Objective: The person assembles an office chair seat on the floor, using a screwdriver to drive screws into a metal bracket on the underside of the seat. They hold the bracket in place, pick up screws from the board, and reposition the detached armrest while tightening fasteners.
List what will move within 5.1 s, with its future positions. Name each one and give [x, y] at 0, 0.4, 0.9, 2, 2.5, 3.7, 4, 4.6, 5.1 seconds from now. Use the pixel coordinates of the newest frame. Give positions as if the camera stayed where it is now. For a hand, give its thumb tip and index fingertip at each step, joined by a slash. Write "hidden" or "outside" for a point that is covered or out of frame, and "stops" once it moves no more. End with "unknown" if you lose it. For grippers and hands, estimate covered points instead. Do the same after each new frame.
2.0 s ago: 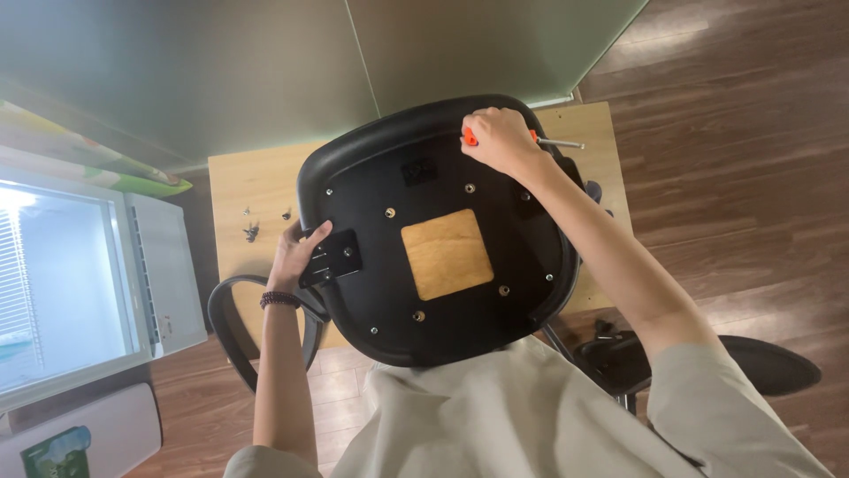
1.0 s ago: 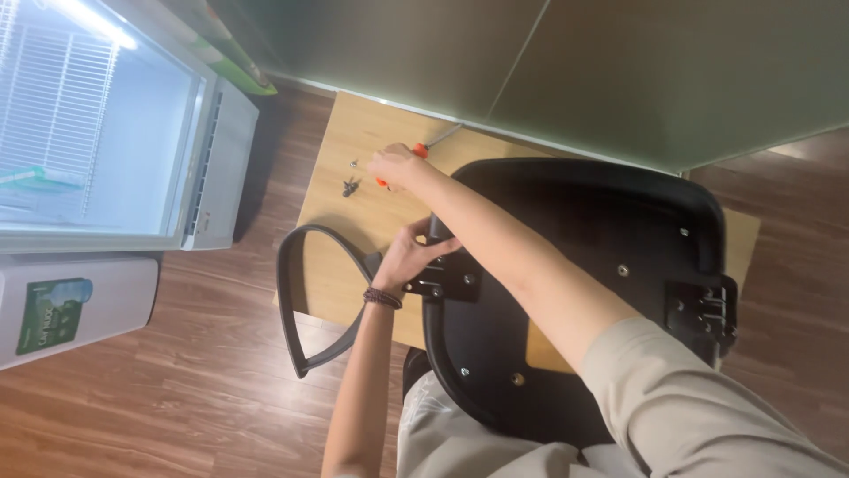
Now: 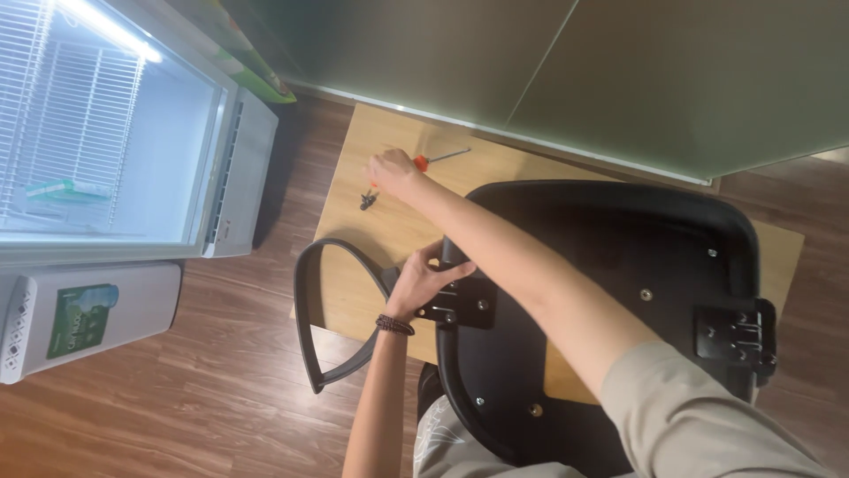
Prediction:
orange and blue screwdriver: [415, 165] [599, 170] [813, 416] [783, 410] [779, 411] [770, 395] [765, 394] outside outside
black office chair seat: [596, 327] [602, 338] [602, 328] [574, 317] [572, 318] [608, 330] [606, 328] [599, 325] [596, 322]
black loop armrest: hidden hidden [778, 371] [750, 374] [744, 373] [737, 377] [735, 375] [728, 374] [727, 373]
left hand: [472, 267]/[463, 246] [481, 270]/[472, 252] [490, 266]/[480, 254] [478, 249]/[459, 256] [479, 245]/[445, 245] [775, 355]/[735, 310] [771, 353]/[729, 307] [762, 350]/[711, 296] [760, 351]/[707, 298]
right hand: [384, 180]/[383, 179] [558, 177]/[564, 147] [792, 354]/[790, 355] [769, 365]/[741, 361] [758, 365]/[738, 371] [745, 347]/[733, 351] [748, 344]/[726, 348] outside outside

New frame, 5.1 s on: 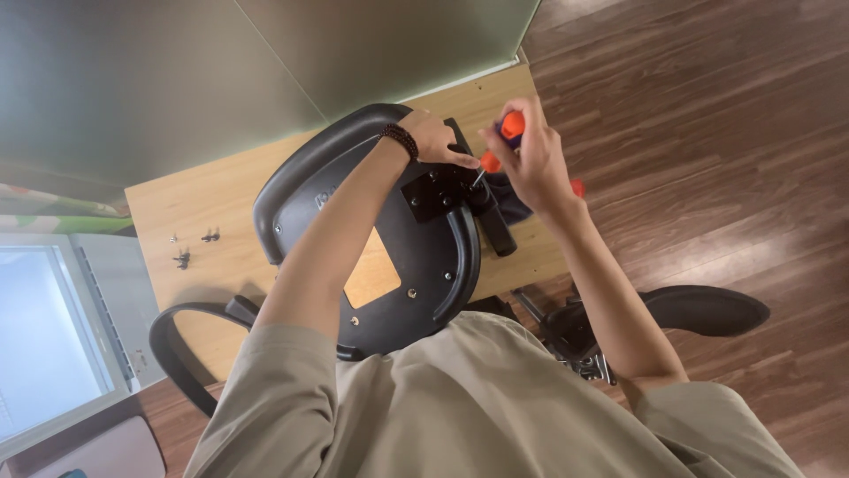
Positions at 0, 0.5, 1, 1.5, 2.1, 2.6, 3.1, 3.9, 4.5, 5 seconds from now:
orange and blue screwdriver: [499, 151] [469, 169] [457, 164] [463, 158] [474, 158] [470, 158] [469, 164] [480, 156] [477, 156] [469, 151]
left hand: [475, 170]/[441, 159] [463, 163]/[438, 152] [465, 166]/[458, 150] [463, 167]/[452, 151] [462, 165]/[447, 153] [472, 165]/[449, 155] [467, 164]/[445, 152] [474, 165]/[440, 153] [472, 163]/[471, 136] [474, 164]/[455, 148]
right hand: [482, 129]/[505, 114] [460, 179]/[446, 145] [451, 164]/[433, 129] [455, 150]/[451, 124] [456, 155]/[459, 138] [460, 151]/[463, 131] [461, 158]/[464, 134] [470, 154]/[475, 133] [459, 160]/[461, 131] [468, 142]/[454, 115]

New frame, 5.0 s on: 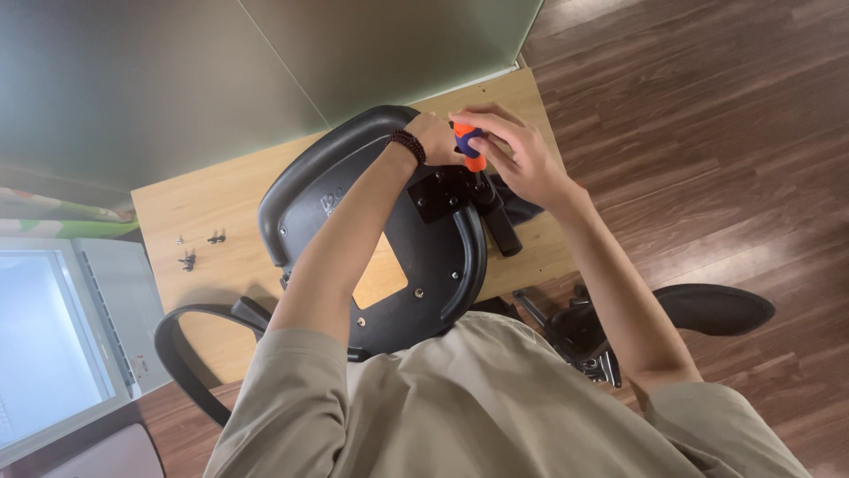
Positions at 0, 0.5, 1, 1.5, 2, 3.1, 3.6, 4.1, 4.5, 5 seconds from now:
orange and blue screwdriver: [471, 150] [471, 151] [473, 151] [465, 152] [458, 155] [465, 141] [467, 139] [478, 125] [485, 105] [481, 90]
small black screw: hidden hidden hidden hidden hidden hidden hidden [477, 177] [480, 165] [469, 151]
left hand: [475, 165]/[455, 149] [476, 162]/[465, 144] [475, 162]/[460, 145] [470, 165]/[463, 140] [468, 159]/[462, 148] [479, 172]/[459, 149] [479, 173]/[457, 152] [480, 175]/[439, 160] [480, 175]/[463, 142] [479, 177]/[469, 146]
right hand: [470, 142]/[456, 114] [466, 142]/[456, 115] [471, 145]/[457, 117] [460, 161]/[444, 127] [458, 159]/[442, 113] [466, 141]/[454, 98] [470, 136]/[460, 91] [483, 123]/[478, 73] [491, 98]/[488, 43] [485, 85]/[486, 32]

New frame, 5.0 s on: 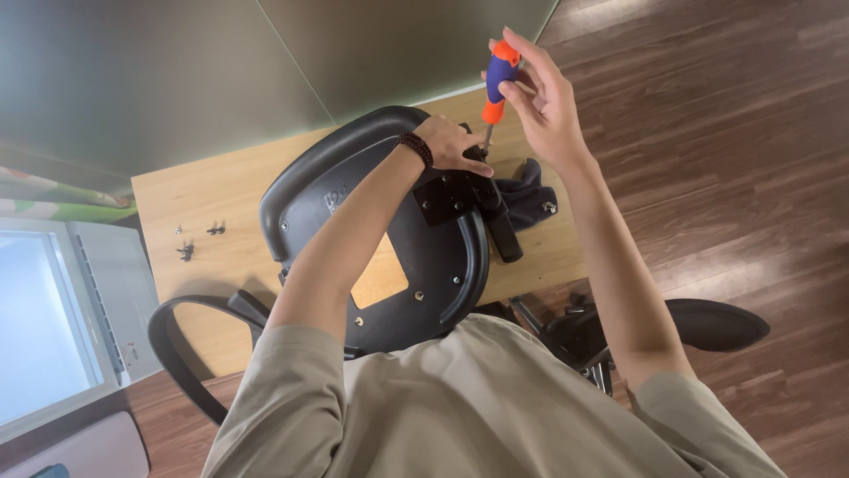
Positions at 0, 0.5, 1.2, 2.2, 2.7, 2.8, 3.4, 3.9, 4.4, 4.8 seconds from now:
orange and blue screwdriver: [499, 90] [494, 90] [497, 88] [542, 117] [529, 206] [524, 205] [526, 203] [537, 184] [554, 183] [558, 179]
black office chair seat: [378, 234] [380, 233] [379, 233] [379, 235] [380, 240] [378, 241] [381, 241] [404, 225] [423, 228] [425, 225]
black loop armrest: [495, 207] [496, 207] [496, 207] [496, 206] [500, 213] [498, 212] [494, 197] [508, 165] [524, 161] [525, 157]
small black screw: [483, 151] [473, 155] [474, 154] [474, 155] [476, 160] [473, 161] [391, 164] [217, 240] stops
left hand: [488, 179]/[478, 147] [492, 176]/[503, 137] [493, 171]/[508, 142] [493, 170]/[510, 147] [495, 175]/[512, 150] [492, 174]/[510, 147] [429, 159]/[447, 134] [235, 243]/[245, 256] [245, 238]/[246, 246] [245, 248]/[243, 253]
right hand: [503, 86]/[507, 32] [495, 84]/[504, 34] [500, 81]/[511, 31] [511, 125]/[530, 118] [482, 190]/[506, 200] [480, 191]/[503, 201] [484, 185]/[490, 187] [503, 161]/[505, 163] [519, 161]/[533, 170] [521, 159]/[537, 168]

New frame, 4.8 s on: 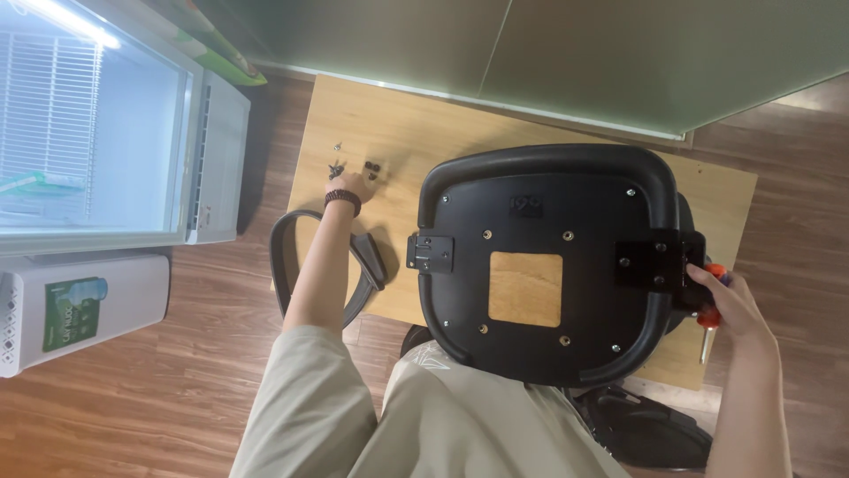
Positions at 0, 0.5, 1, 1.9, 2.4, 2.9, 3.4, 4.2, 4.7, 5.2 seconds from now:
orange and blue screwdriver: [712, 308] [696, 311] [688, 313] [680, 319] [754, 339] [763, 379] [763, 373] [389, 356] [400, 283] [369, 264]
black office chair seat: [544, 266] [523, 261] [511, 256] [508, 261] [502, 265] [490, 249] [515, 257] [526, 268] stops
black loop armrest: [690, 268] [671, 282] [665, 293] [669, 308] [705, 310] [722, 324] [720, 318] [371, 305] [315, 298] [294, 308]
left hand: [366, 186]/[358, 188] [408, 243]/[415, 226] [470, 252]/[460, 217] [656, 229]/[624, 223] [654, 241]/[620, 234] [628, 240]/[617, 233] [647, 237]/[653, 225] [331, 340]/[335, 327] [272, 316]/[277, 302] [270, 321]/[285, 327]
right hand: [689, 269]/[692, 283] [676, 274]/[672, 276] [666, 271]/[659, 273] [663, 277]/[661, 290] [740, 288]/[723, 298] [786, 329]/[759, 326] [769, 320]/[735, 312] [355, 381]/[358, 345] [398, 305]/[375, 309] [359, 280]/[344, 286]

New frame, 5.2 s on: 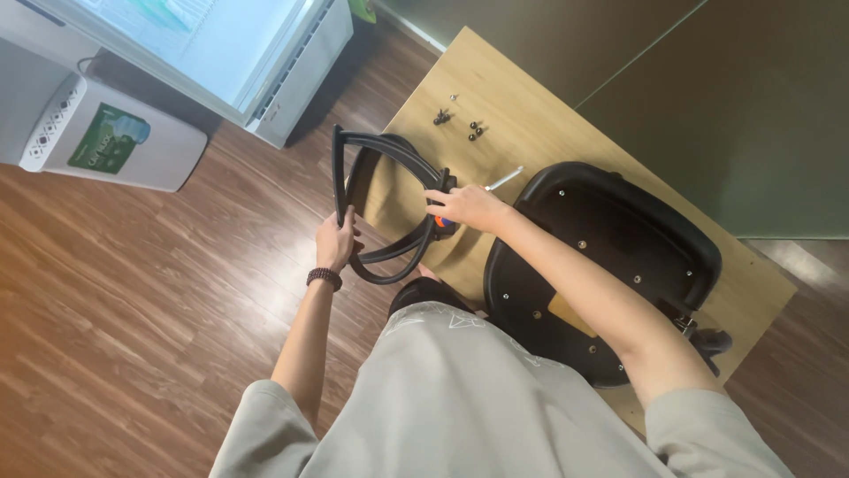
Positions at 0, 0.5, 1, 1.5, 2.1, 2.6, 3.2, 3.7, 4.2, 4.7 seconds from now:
orange and blue screwdriver: [467, 203] [463, 225] [480, 189] [476, 208] [474, 207] [478, 204] [605, 232] [583, 228] [578, 220] [584, 219]
black loop armrest: [387, 204] [387, 212] [389, 188] [405, 201] [407, 202] [406, 201] [416, 186] stops
left hand: [352, 206]/[356, 221] [334, 211]/[336, 228] [310, 154]/[334, 156] [358, 173]/[359, 180] [362, 175]/[357, 185] [372, 174]/[345, 153] [507, 260]/[490, 254] [504, 242]/[481, 235] [495, 268]/[517, 226] [491, 266]/[513, 230]
right hand: [450, 213]/[435, 211] [459, 234]/[441, 202] [449, 172]/[451, 166] [453, 185]/[461, 200] [450, 192]/[463, 207] [456, 192]/[471, 198] [604, 225]/[612, 220] [576, 226]/[586, 216] [569, 219]/[582, 210] [575, 214]/[588, 210]

